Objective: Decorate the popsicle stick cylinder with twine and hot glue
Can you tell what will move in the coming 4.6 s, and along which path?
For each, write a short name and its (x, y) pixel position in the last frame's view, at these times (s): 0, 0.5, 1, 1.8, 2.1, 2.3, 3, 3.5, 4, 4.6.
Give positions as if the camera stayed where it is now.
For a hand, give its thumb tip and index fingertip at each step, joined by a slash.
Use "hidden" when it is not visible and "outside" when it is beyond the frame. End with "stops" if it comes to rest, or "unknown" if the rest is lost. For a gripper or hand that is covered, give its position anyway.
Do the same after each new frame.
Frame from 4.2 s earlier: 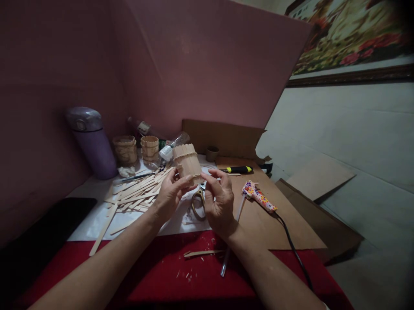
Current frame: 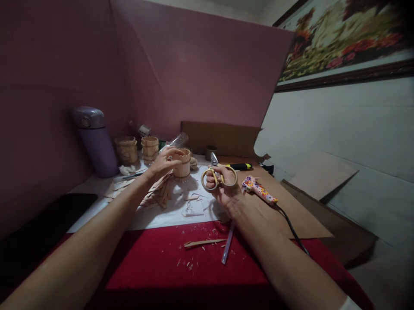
gold-handled scissors: (217, 174) (219, 173) (218, 175) (221, 173) (223, 173) (224, 173) (223, 162) (200, 178) (195, 179) (210, 172)
small cut piece of popsicle stick: hidden hidden hidden (183, 156) (186, 159) (188, 161) (197, 168) (183, 159) (180, 156) (192, 165)
left hand: (183, 161)/(184, 157) (185, 160)/(187, 157) (189, 159)/(187, 160) (189, 158)/(189, 153) (195, 195)/(196, 199) (192, 196)/(192, 202) (201, 173)/(197, 175) (188, 157)/(183, 161) (184, 154)/(180, 160) (193, 163)/(189, 166)
right hand: (211, 167)/(212, 167) (212, 166)/(213, 168) (211, 166)/(212, 168) (213, 167)/(214, 171) (216, 168)/(217, 171) (216, 167)/(217, 171) (211, 165)/(217, 159) (188, 178)/(192, 173) (184, 182)/(187, 178) (196, 171)/(201, 167)

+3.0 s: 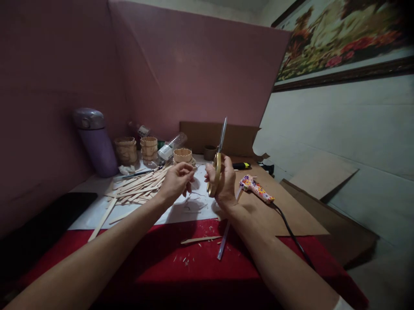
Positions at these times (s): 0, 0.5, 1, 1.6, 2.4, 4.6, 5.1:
gold-handled scissors: (218, 161) (197, 177) (193, 178) (207, 171) (218, 170) stops
small cut piece of popsicle stick: (194, 168) (180, 159) (176, 155) (188, 164) hidden hidden hidden
left hand: (198, 172)/(194, 174) (185, 156)/(180, 161) (180, 154)/(177, 159) (190, 162)/(186, 165) (180, 151)/(178, 160) (137, 143)/(133, 141) (135, 144)/(135, 141)
right hand: (207, 164)/(213, 158) (185, 178)/(189, 172) (181, 181)/(184, 178) (192, 170)/(198, 166) (204, 167)/(212, 163) (207, 169)/(215, 166) (208, 169)/(215, 166)

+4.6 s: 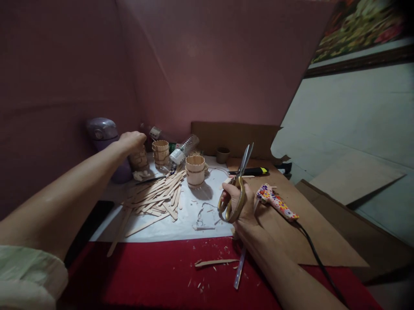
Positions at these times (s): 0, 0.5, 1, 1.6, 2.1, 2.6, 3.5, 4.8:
left hand: (150, 148)/(145, 146) (147, 149)/(147, 145) (149, 149)/(150, 139) (147, 151)/(152, 143) (147, 148)/(151, 142) (179, 136)/(178, 140) (193, 165)/(197, 167) (195, 163)/(198, 164)

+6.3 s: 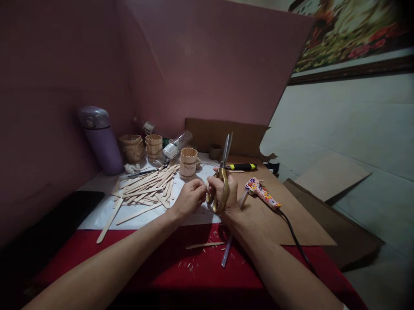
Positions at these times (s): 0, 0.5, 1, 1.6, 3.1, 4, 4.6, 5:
gold-handled scissors: (222, 175) (221, 177) (222, 177) (199, 185) (196, 182) stops
small cut piece of popsicle stick: (206, 189) (207, 188) (199, 172) (182, 155) (184, 157) stops
left hand: (211, 184)/(204, 193) (212, 185)/(206, 191) (203, 177)/(198, 182) (186, 159)/(182, 164) stops
right hand: (209, 176)/(215, 167) (209, 178)/(214, 167) (212, 167)/(213, 172) (197, 184)/(190, 183) (191, 185)/(189, 184) (194, 184)/(187, 183) (193, 184)/(187, 183) (191, 186)/(187, 184)

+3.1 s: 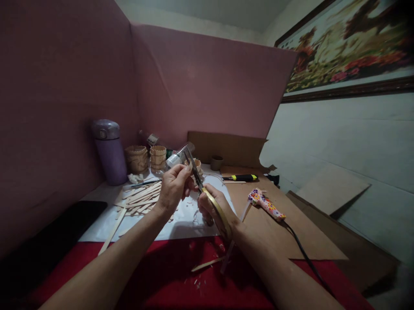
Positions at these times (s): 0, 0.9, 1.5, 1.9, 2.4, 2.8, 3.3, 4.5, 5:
right hand: (199, 192)/(195, 193) (202, 191)/(193, 192) (202, 190)/(193, 192) (199, 193)/(193, 193) (198, 191)/(193, 197) (195, 192)/(192, 199) (192, 194)/(190, 198) (193, 188)/(193, 199) (186, 197)/(193, 203)

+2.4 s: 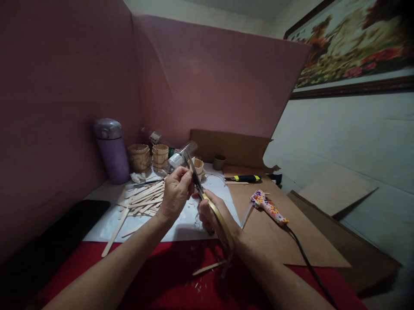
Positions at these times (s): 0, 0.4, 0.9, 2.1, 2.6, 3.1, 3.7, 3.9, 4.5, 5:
right hand: (201, 197)/(195, 200) (198, 197)/(194, 202) (195, 199)/(193, 201) (196, 193)/(195, 202) (188, 201)/(195, 206) (188, 203)/(197, 207) (193, 195)/(200, 205) (189, 200)/(199, 206) (188, 202)/(198, 207) (191, 198)/(196, 202)

